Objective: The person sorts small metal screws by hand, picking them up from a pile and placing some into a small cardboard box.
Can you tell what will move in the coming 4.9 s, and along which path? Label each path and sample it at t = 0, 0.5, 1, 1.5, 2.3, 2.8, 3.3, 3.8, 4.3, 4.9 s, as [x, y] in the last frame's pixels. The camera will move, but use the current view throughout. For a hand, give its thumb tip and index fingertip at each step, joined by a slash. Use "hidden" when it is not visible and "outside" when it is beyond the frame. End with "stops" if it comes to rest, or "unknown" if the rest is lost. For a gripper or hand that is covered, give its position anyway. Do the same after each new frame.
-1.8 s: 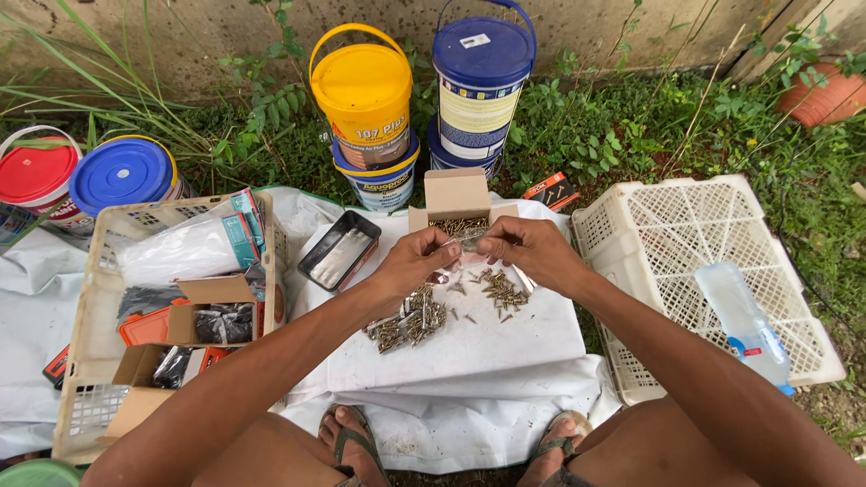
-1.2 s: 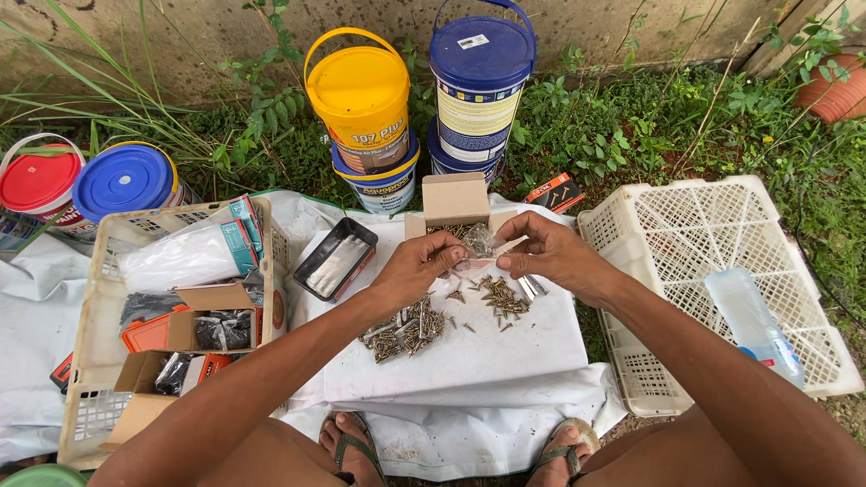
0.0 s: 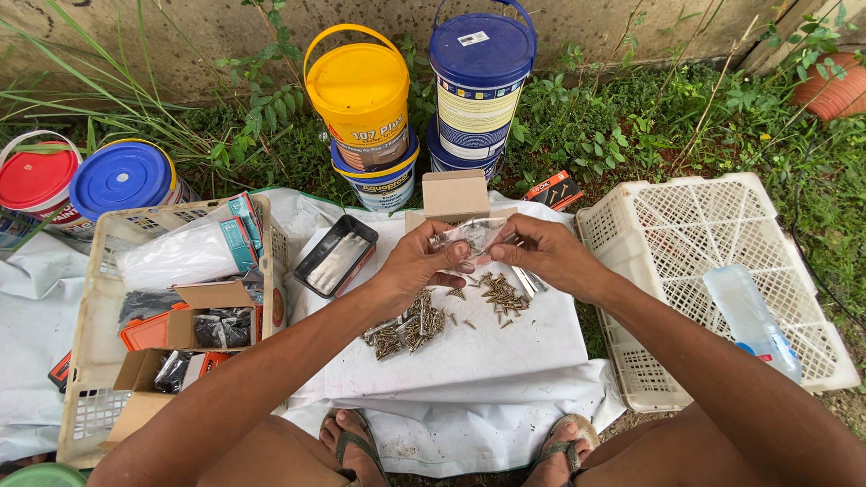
small clear plastic bag: [470, 239] [455, 263] [472, 266] [460, 265] [459, 279] [460, 281] [464, 279] [473, 276] [470, 268] [455, 261]
left hand: [467, 245]/[462, 239] [458, 253]/[452, 264] [461, 256]/[461, 265] [455, 261]/[451, 264] [445, 281]/[441, 272] [458, 284]/[451, 286] [461, 282]/[456, 284] [473, 289]/[472, 289] [471, 283]/[468, 282] [455, 277]/[446, 275]
right hand: [495, 250]/[493, 250] [508, 280]/[507, 269] [510, 301]/[505, 292] [502, 285]/[499, 280] [526, 259]/[517, 245] [479, 269]/[479, 264] [485, 281]/[484, 275] [480, 287]/[478, 281] [486, 276]/[484, 264] [500, 310]/[492, 294]

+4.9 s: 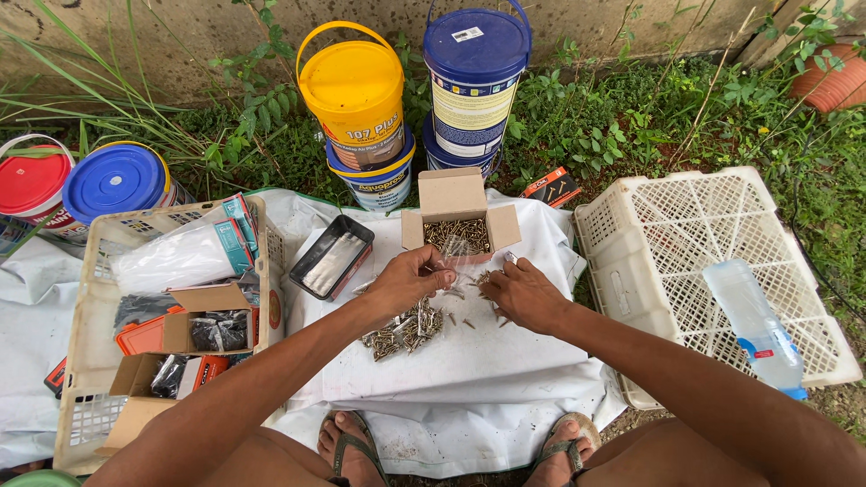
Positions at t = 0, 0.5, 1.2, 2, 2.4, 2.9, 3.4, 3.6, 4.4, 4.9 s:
small clear plastic bag: [453, 260] [451, 260] [447, 263] [455, 260] [456, 265] [460, 267] [461, 272] [464, 274] [466, 275] [473, 253]
left hand: [454, 276]/[445, 273] [451, 278]/[443, 277] [447, 281]/[437, 278] [448, 277]/[442, 279] [449, 273]/[449, 274] [454, 281]/[451, 283] [460, 290]/[458, 287] [466, 297]/[464, 293] [473, 289]/[472, 282] [463, 260]/[468, 265]
right hand: [499, 308]/[491, 292] [507, 302]/[499, 292] [504, 294]/[501, 292] [495, 250]/[490, 246] [492, 271]/[489, 267] [498, 259]/[495, 257] [493, 255]/[493, 242] [496, 251]/[496, 240] [488, 255]/[489, 247] [483, 251]/[483, 256]

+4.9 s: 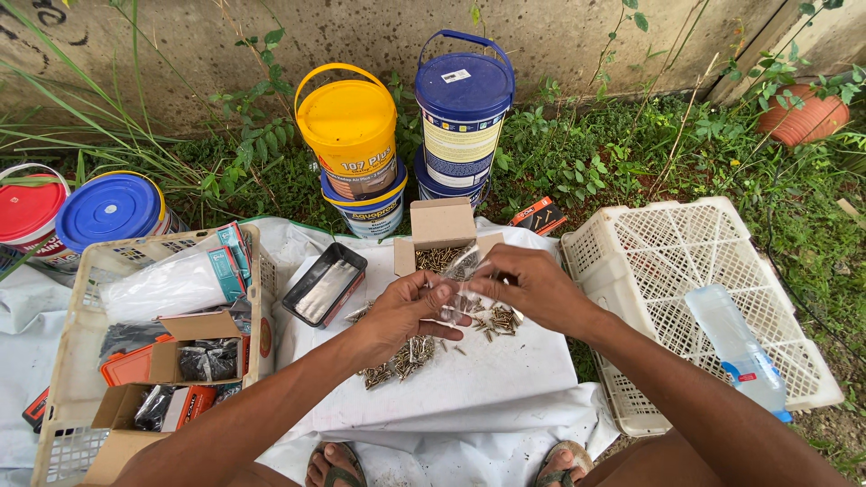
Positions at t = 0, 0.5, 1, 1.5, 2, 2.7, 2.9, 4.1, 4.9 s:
small clear plastic bag: [461, 281] [458, 285] [451, 269] [450, 271] [448, 274] [451, 282] [449, 282] [450, 276] [445, 271]
left hand: [452, 288]/[457, 293] [439, 274]/[456, 282] [423, 266]/[436, 273] [426, 268]/[438, 277] [432, 272]/[442, 272] [425, 268]/[435, 274] [422, 268]/[433, 277] [433, 282]/[451, 281] [430, 278]/[448, 266]
right hand: [471, 280]/[471, 284] [461, 299]/[455, 302] [501, 324]/[491, 310] [495, 324]/[493, 323] [485, 302]/[486, 299] [473, 305]/[475, 301] [477, 293]/[479, 288] [482, 272]/[481, 261] [495, 253]/[496, 241]

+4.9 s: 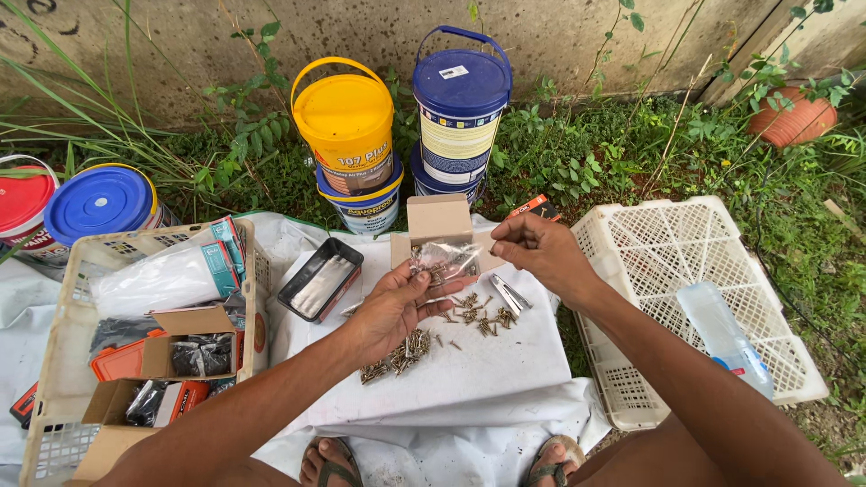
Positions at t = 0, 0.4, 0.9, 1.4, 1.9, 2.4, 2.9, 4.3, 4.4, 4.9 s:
small clear plastic bag: [445, 264] [443, 262] [442, 270] [438, 286] [437, 276] [447, 277] [446, 271] [444, 272] [444, 272] [462, 284]
left hand: [430, 271]/[447, 259] [421, 269]/[431, 270] [418, 261]/[429, 269] [417, 267]/[436, 270] [412, 266]/[425, 272] [418, 265]/[433, 273] [416, 263]/[436, 269] [420, 263]/[441, 269] [419, 263]/[440, 268] [444, 286]/[464, 280]
right hand: [495, 246]/[495, 234] [495, 314]/[490, 309] [485, 324]/[481, 319] [479, 307]/[475, 301] [481, 265]/[480, 255] [496, 248]/[499, 236] [478, 263]/[479, 252] [473, 262]/[481, 256] [473, 254]/[471, 262] [469, 291]/[471, 292]

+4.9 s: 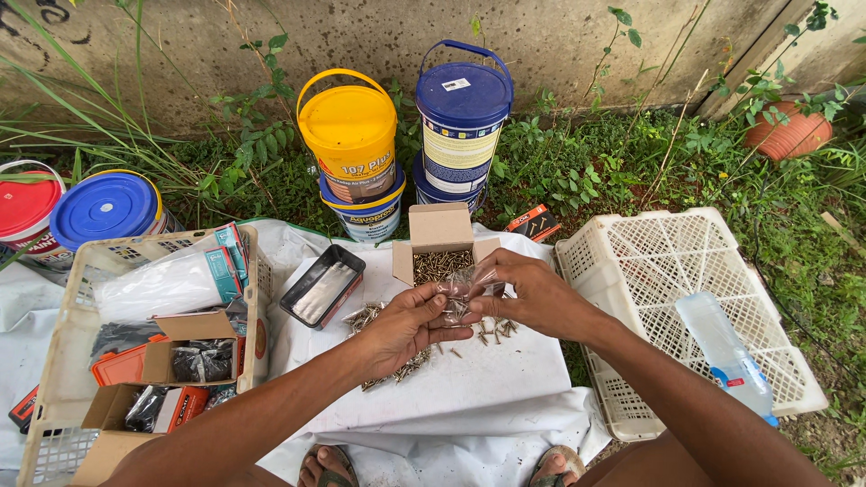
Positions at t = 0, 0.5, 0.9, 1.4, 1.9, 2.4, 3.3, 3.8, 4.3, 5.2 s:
small clear plastic bag: [463, 294] [460, 305] [465, 311] [472, 317] [446, 279] [448, 282] [460, 287] [454, 280] [450, 279] [446, 277]
left hand: [445, 295]/[465, 289] [458, 315]/[461, 304] [455, 312]/[456, 312] [463, 328]/[469, 318] [451, 307]/[451, 282] [451, 307]/[452, 282] [468, 317]/[471, 288] [458, 305]/[461, 283] [455, 302]/[457, 281] [445, 300]/[448, 281]
right hand: [469, 300]/[472, 301] [466, 311]/[467, 307] [488, 328]/[492, 311] [487, 325]/[495, 321] [482, 327]/[476, 329] [503, 253]/[504, 226] [477, 265]/[465, 230] [488, 317]/[480, 297] [486, 332]/[478, 321] [490, 324]/[483, 319]

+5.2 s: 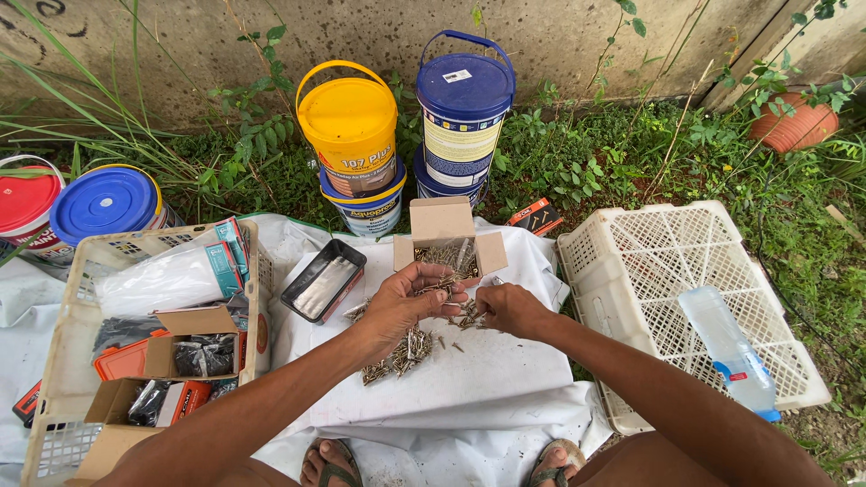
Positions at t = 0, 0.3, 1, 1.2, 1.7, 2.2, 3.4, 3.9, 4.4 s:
small clear plastic bag: [448, 271] [448, 270] [450, 273] [450, 274] [451, 274] [461, 278] [463, 288] stops
left hand: [447, 293]/[450, 275] [447, 292]/[449, 273] [448, 296]/[452, 276] [449, 297]/[451, 275] [449, 298]/[450, 274] [461, 304]/[463, 277] [468, 312]/[474, 288] [465, 308]/[472, 289] [462, 309]/[467, 289]
right hand: [493, 318]/[485, 313] [491, 320]/[485, 316] [485, 307]/[479, 303] [481, 300]/[474, 297] [482, 277]/[474, 267] [489, 249]/[488, 239] [481, 275]/[474, 275] [481, 290]/[468, 276] [481, 297]/[458, 268]

